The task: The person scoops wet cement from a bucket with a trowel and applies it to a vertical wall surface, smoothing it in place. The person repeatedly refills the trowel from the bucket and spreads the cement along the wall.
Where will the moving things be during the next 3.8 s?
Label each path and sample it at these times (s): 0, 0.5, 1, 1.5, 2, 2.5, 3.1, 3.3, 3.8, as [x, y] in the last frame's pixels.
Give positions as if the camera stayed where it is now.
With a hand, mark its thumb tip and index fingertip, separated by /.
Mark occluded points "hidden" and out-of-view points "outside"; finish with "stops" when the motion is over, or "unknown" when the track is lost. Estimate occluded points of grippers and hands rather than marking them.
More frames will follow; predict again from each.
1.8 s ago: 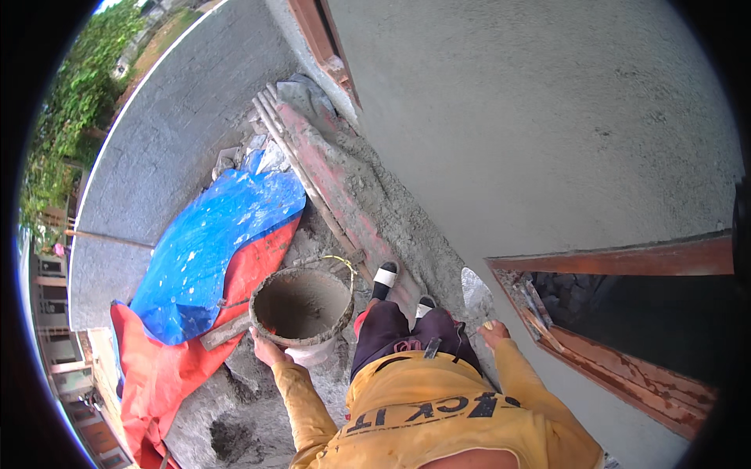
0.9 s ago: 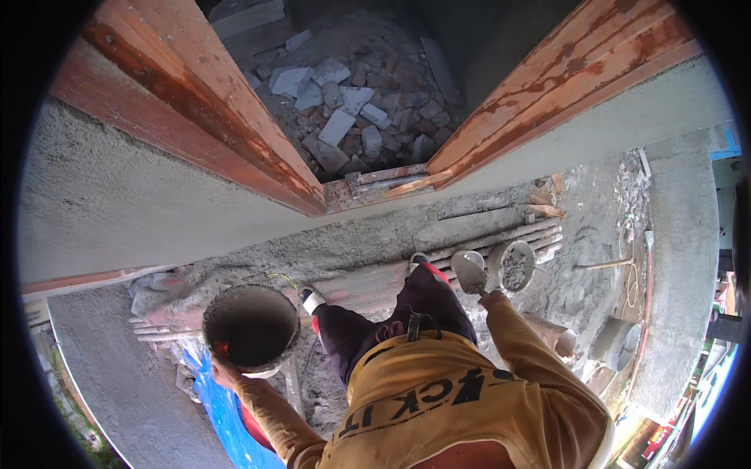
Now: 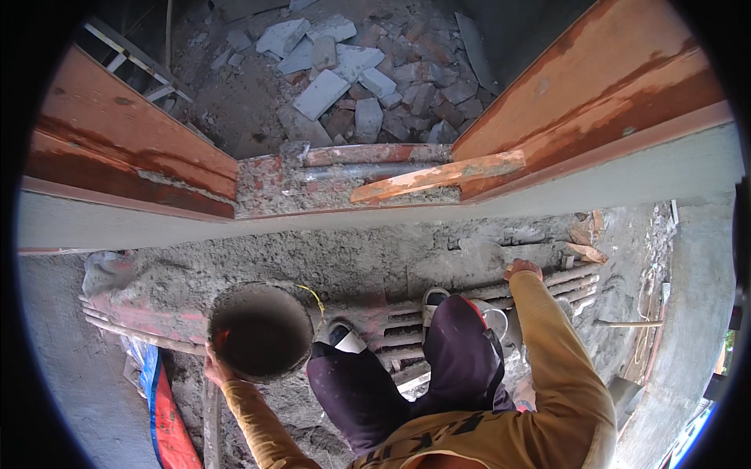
cement-coated bucket with yellow handle: [261, 332] [253, 361] [244, 369] [249, 365] [261, 352] [258, 360] [259, 369] [261, 355] [250, 373]
metal trowel with wooden handle: [488, 254] [475, 247] [467, 248] [465, 249] [455, 249] [443, 254] [345, 285] [274, 326] [457, 261]
left hand: [207, 343]/[217, 342] [205, 365]/[211, 368] [205, 371]/[203, 376] [223, 367]/[209, 369] [279, 360]/[262, 350] [264, 384]/[256, 382] [221, 389]/[230, 395] [218, 380]/[225, 377] [222, 403]/[225, 403]
right hand: [506, 276]/[517, 268] [491, 261]/[502, 255] [478, 262]/[490, 258] [475, 261]/[487, 257] [460, 258]/[470, 250] [458, 262]/[470, 258] [375, 281]/[382, 268] [314, 313]/[308, 299] [480, 277]/[487, 265]

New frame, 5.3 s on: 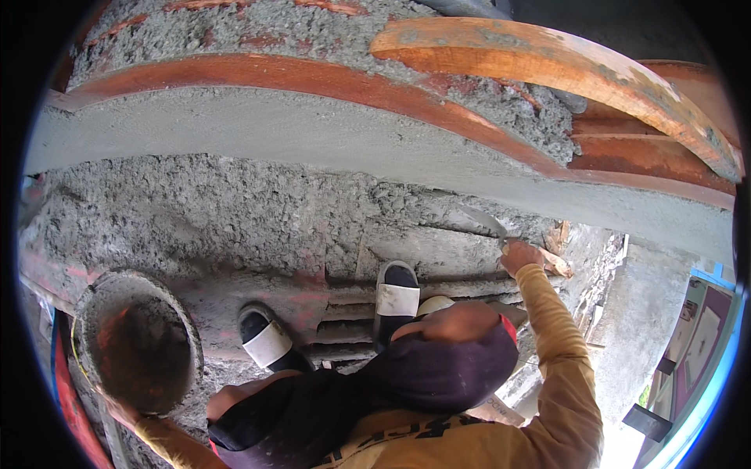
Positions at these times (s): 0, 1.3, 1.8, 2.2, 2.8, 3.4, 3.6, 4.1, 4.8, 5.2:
cement-coated bucket with yellow handle: [138, 344] [136, 342] [138, 340] [144, 338] [149, 329] [142, 337] stops
metal trowel with wooden handle: [488, 225] [443, 215] [411, 212] [421, 223] [187, 254] [402, 238] [392, 230] [357, 226] [352, 215] [347, 213]
left hand: [100, 387]/[99, 383] [94, 382]/[96, 380] [95, 380]/[97, 378] [98, 381]/[104, 375] [98, 373]/[108, 369] [97, 380]/[102, 378] stops
right hand: [500, 257]/[507, 247] [460, 233]/[465, 223] [420, 224]/[425, 216] [438, 231]/[446, 219] [258, 255]/[255, 233] [430, 255]/[441, 246] [424, 247]/[434, 235] [374, 238]/[385, 222] [363, 222]/[378, 209] [355, 218]/[370, 206]

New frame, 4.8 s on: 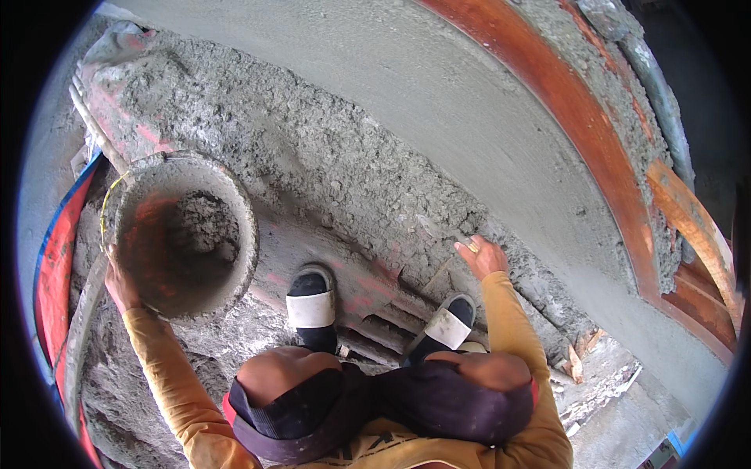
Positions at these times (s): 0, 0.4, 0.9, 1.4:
metal trowel with wooden handle: [449, 234] [448, 231] [456, 252] [459, 189]
right hand: [458, 246]/[473, 241] [454, 239]/[469, 235] [466, 270]/[482, 261] [476, 235]/[488, 220]

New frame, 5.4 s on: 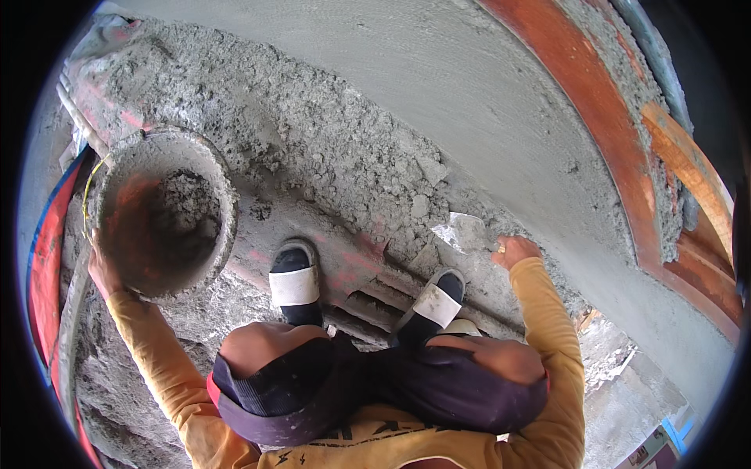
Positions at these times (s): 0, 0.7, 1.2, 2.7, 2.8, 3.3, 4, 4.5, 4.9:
cement-coated bucket with yellow handle: [164, 215] [171, 221] [173, 222] [174, 226] stops
metal trowel with wooden handle: [468, 236] [423, 202] [399, 185] [361, 205] [376, 204] [387, 213] [333, 152] [349, 136] [367, 138]
left hand: [93, 232]/[102, 232] [98, 240]/[106, 238] [100, 246]/[111, 242] [102, 248]/[113, 243] [102, 249]/[112, 245] [102, 251]/[113, 247] [102, 248]/[114, 246] [104, 252]/[118, 250] [105, 254]/[120, 252]
right hand: [497, 257]/[503, 245] [442, 216]/[455, 208] [399, 197]/[416, 193] [407, 229]/[407, 214] [420, 232]/[420, 215] [432, 239]/[436, 223] [336, 164]/[359, 156] [350, 143]/[366, 151] [375, 149]/[395, 148]

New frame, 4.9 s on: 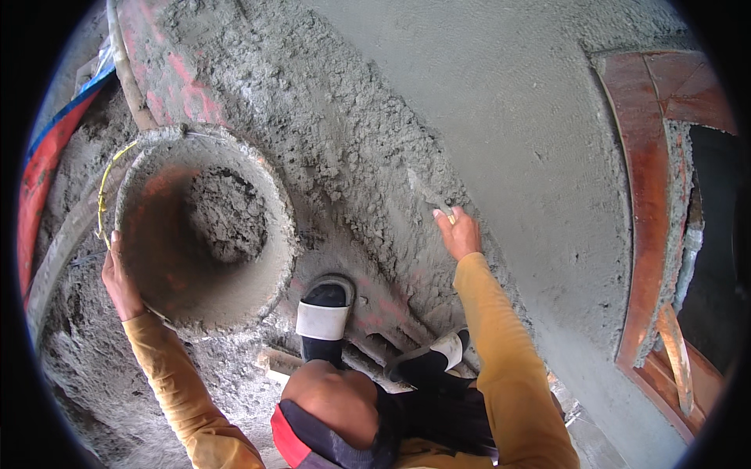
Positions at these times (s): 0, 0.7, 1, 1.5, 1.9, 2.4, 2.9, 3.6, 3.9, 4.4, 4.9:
metal trowel with wooden handle: [432, 196] [469, 201] [431, 225] [444, 192] [425, 223] [407, 188] [375, 148] [442, 151] [411, 141] [394, 131] [369, 128]
left hand: [111, 232]/[128, 232] [112, 233]/[125, 226] [111, 236]/[124, 229] [113, 236]/[130, 235] [114, 240]/[130, 238] [114, 242]/[128, 236] [116, 238]/[129, 231] [120, 242]/[133, 237] [119, 243]/[131, 237] [120, 246]/[134, 241] [121, 243]/[136, 248]
right hand: [440, 212]/[452, 213] [477, 255]/[489, 242] [442, 264]/[452, 256] [452, 244]/[466, 232] [412, 260]/[425, 258] [394, 201]/[406, 193] [379, 183]/[384, 178] [437, 197]/[451, 183] [405, 191]/[420, 181] [384, 158]/[395, 156] [364, 149]/[367, 150]

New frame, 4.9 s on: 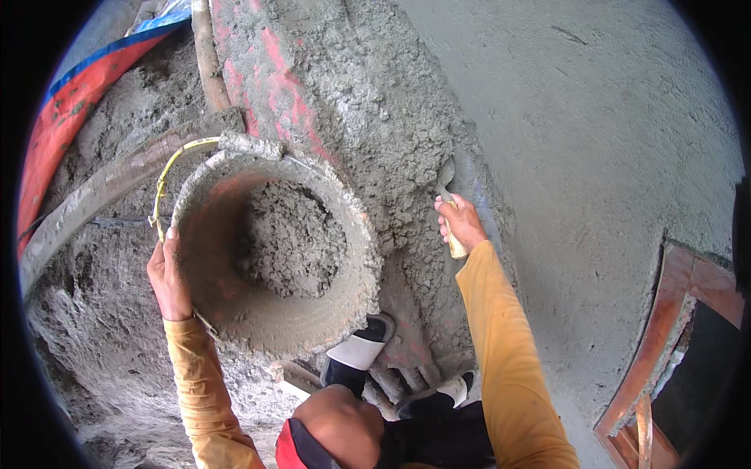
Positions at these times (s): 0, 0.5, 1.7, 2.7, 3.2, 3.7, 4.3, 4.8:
cement-coated bucket with yellow handle: [276, 249] [271, 245] [264, 241] [258, 237] [255, 230] [250, 228] [261, 240] [266, 250]
metal trowel with wooden handle: [446, 185] [391, 212] [434, 269] [412, 265] [464, 261] [443, 302] [440, 176] [415, 215]
left hand: [169, 230]/[183, 238] [163, 228]/[182, 231] [160, 221]/[174, 220] [163, 217]/[173, 213] [158, 214]/[168, 212] [157, 214]/[165, 210] [163, 224]/[177, 226] [162, 227]/[181, 232]
right hand: [437, 205]/[437, 204] [435, 290]/[441, 243] [431, 308]/[438, 290] [424, 353]/[435, 313] [466, 307]/[476, 296] [458, 344]/[461, 330] [446, 226]/[457, 216] [423, 261]/[431, 248]

